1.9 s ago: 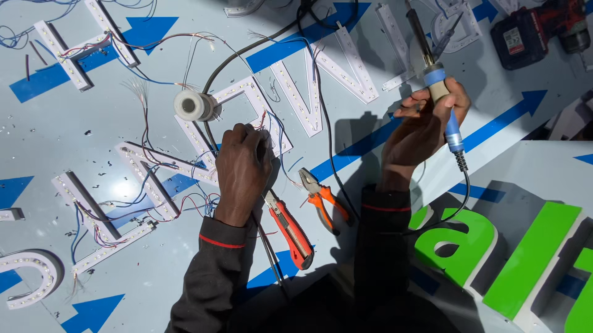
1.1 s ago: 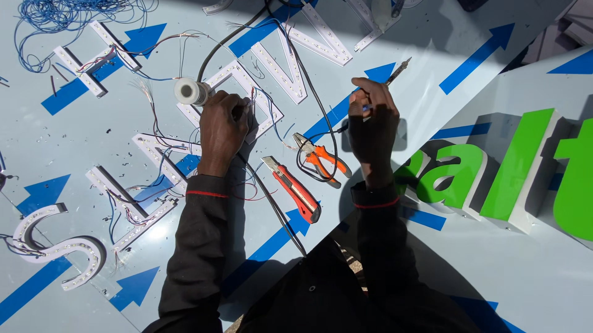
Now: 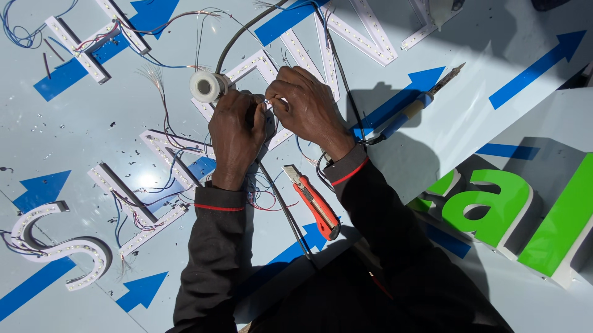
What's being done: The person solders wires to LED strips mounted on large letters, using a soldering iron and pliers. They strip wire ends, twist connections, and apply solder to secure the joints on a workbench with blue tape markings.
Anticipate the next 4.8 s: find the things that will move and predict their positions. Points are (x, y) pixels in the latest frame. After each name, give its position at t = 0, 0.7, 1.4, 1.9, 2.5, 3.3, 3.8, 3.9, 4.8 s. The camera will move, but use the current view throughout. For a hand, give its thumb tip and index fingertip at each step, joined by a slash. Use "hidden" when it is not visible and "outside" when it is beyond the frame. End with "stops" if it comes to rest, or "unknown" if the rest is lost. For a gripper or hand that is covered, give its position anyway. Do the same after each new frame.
blue-handled soldering iron: (414, 107) (414, 107) (414, 107) (414, 107) (417, 107) (380, 140) (341, 150) (339, 148) (335, 147)
left hand: (263, 102)/(260, 103) (264, 103)/(261, 102) (263, 107)/(263, 104) (257, 113)/(260, 104) (262, 106)/(260, 104) (260, 102)/(258, 103) (265, 104)/(262, 107) stops
right hand: (273, 99)/(273, 104) (269, 100)/(272, 103) (259, 103)/(261, 92) (268, 101)/(271, 97) (407, 120)/(400, 88) (371, 157)/(387, 145) (348, 155)/(345, 144) (347, 152)/(346, 142) (343, 152)/(340, 143)

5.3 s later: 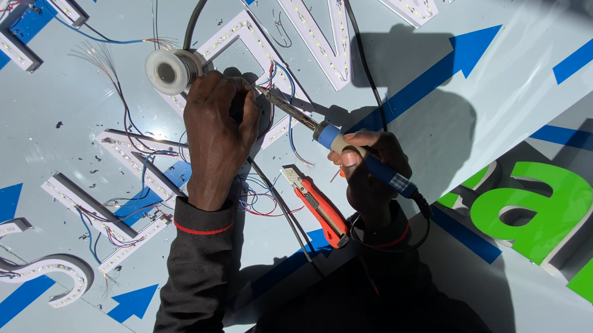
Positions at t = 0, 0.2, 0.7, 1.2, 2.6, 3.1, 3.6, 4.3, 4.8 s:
blue-handled soldering iron: (342, 145) (342, 145) (342, 144) (341, 146) (443, 90) stops
red utility knife: (317, 206) (317, 206) (317, 206) (317, 206) (317, 206) (304, 198) (292, 138) (284, 119) (280, 118)
left hand: (250, 90)/(250, 91) (251, 89)/(252, 90) (251, 88)/(252, 89) (250, 88)/(249, 90) (243, 90)/(242, 91) (247, 89)/(244, 88) (236, 91)/(239, 80) (230, 92)/(236, 82) (227, 96)/(237, 82)
right hand: (354, 155)/(353, 140) (353, 154)/(352, 140) (351, 155)/(351, 140) (351, 157)/(353, 141) (435, 133)/(488, 107) (313, 210)/(307, 188) (285, 157)/(293, 116) (278, 135)/(276, 97) (275, 132)/(273, 96)

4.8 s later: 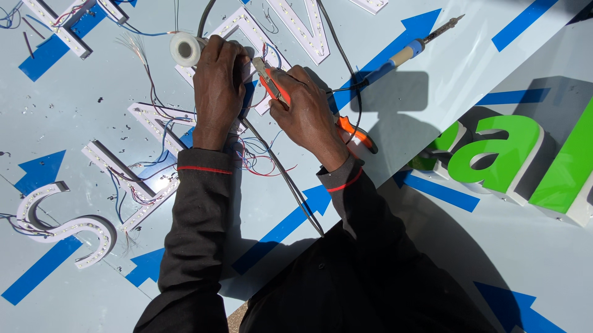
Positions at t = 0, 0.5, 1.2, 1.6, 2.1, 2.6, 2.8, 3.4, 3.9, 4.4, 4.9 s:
red utility knife: (276, 90) (275, 88) (282, 82) (302, 90) (309, 112) (308, 140) (307, 145) (310, 154) stops
orange-handled pliers: (348, 129) (348, 129) (348, 129) (348, 129) (348, 129) (348, 129) (348, 129) (348, 129) (348, 129) (342, 126) (360, 192)
bunch of thin red and blue wires: (260, 160) (260, 160) (260, 160) (260, 160) (260, 160) (260, 160) (260, 160) (251, 149) (224, 164) (250, 165) (247, 155)
left hand: (234, 72)/(241, 58) (240, 60)/(243, 59) (240, 53)/(238, 54) (241, 71)/(246, 62) (244, 76)/(254, 55) (253, 92)/(259, 56) (251, 86)/(253, 57) (233, 117)/(236, 112) (285, 165)/(274, 116) (227, 190)/(233, 176) (231, 162)/(236, 152)
right hand: (273, 101)/(270, 70) (269, 97)/(269, 67) (273, 92)/(279, 58) (291, 98)/(310, 61) (299, 121)/(315, 84) (300, 150)/(310, 114) (301, 158)/(304, 129) (343, 128)/(335, 116) (283, 178)/(271, 159) (343, 153)/(359, 135) (373, 191)/(366, 168)

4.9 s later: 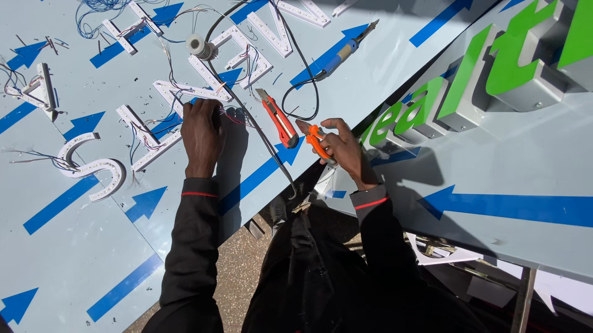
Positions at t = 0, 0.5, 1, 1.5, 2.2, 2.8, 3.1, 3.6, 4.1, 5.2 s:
blue-handled soldering iron: (346, 52) (346, 52) (347, 49) (353, 48) (182, 97) (106, 84) (104, 100) outside hidden outside
orange-handled pliers: (316, 140) (287, 120) (179, 114) (131, 144) outside outside outside outside outside outside
bunch of thin red and blue wires: (230, 115) (264, 144) (183, 133) (141, 160) (6, 276) outside outside outside outside outside
left hand: (216, 116)/(220, 107) (254, 115)/(269, 120) (176, 99)/(183, 106) (135, 131)/(141, 134) (13, 244)/(14, 243) outside outside outside outside outside
right hand: (326, 137)/(321, 124) (283, 142)/(291, 111) (324, 50)/(351, 44) (332, 61)/(334, 50) (142, 148)/(147, 120) (52, 106)/(73, 107) (41, 117)/(64, 116) outside outside outside

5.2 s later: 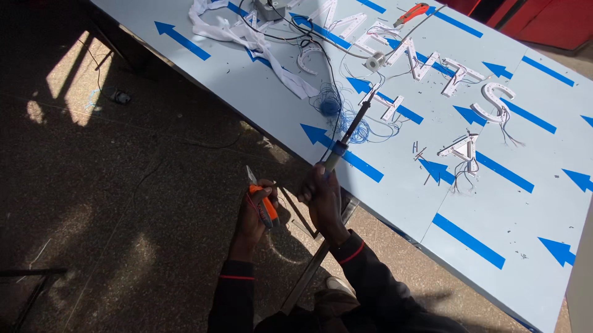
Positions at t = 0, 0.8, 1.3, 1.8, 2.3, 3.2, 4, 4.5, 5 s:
blue-handled soldering iron: (332, 161) (271, 84) outside outside outside outside outside outside outside
orange-handled pliers: (261, 197) (156, 49) outside outside stops
bunch of thin red and blue wires: (259, 205) (135, 49) outside outside outside outside stops
left hand: (268, 186)/(270, 182) (147, 31)/(151, 35) outside outside outside outside outside/(160, 1) outside/(163, 0) outside/(163, 0)
right hand: (319, 165)/(311, 166) (258, 89)/(254, 91) outside outside outside/(189, 0) outside (154, 2)/(166, 3) (191, 20)/(195, 20) (193, 24)/(195, 23)

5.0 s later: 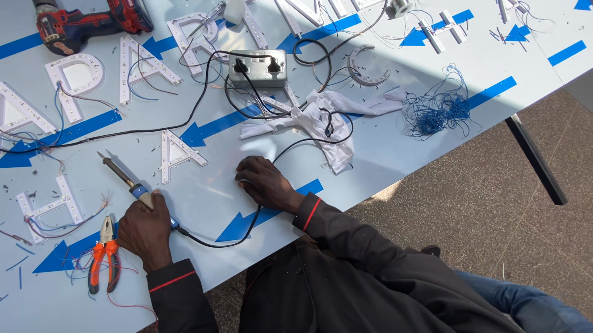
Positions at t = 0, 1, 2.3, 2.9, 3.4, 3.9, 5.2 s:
white cloth: (322, 121) (332, 127) (344, 126) (345, 131) stops
left hand: (151, 193)/(155, 216) (150, 196)/(155, 219) (163, 193)/(161, 217) (161, 193)/(158, 218) (154, 199)/(154, 221) (157, 193)/(154, 220) (193, 70)/(193, 62)
right hand: (240, 184)/(237, 181) (323, 142)/(317, 132) (316, 143)/(311, 140) (225, 195)/(212, 185) (232, 196)/(222, 191) (230, 194)/(220, 190) (223, 13)/(219, 18)

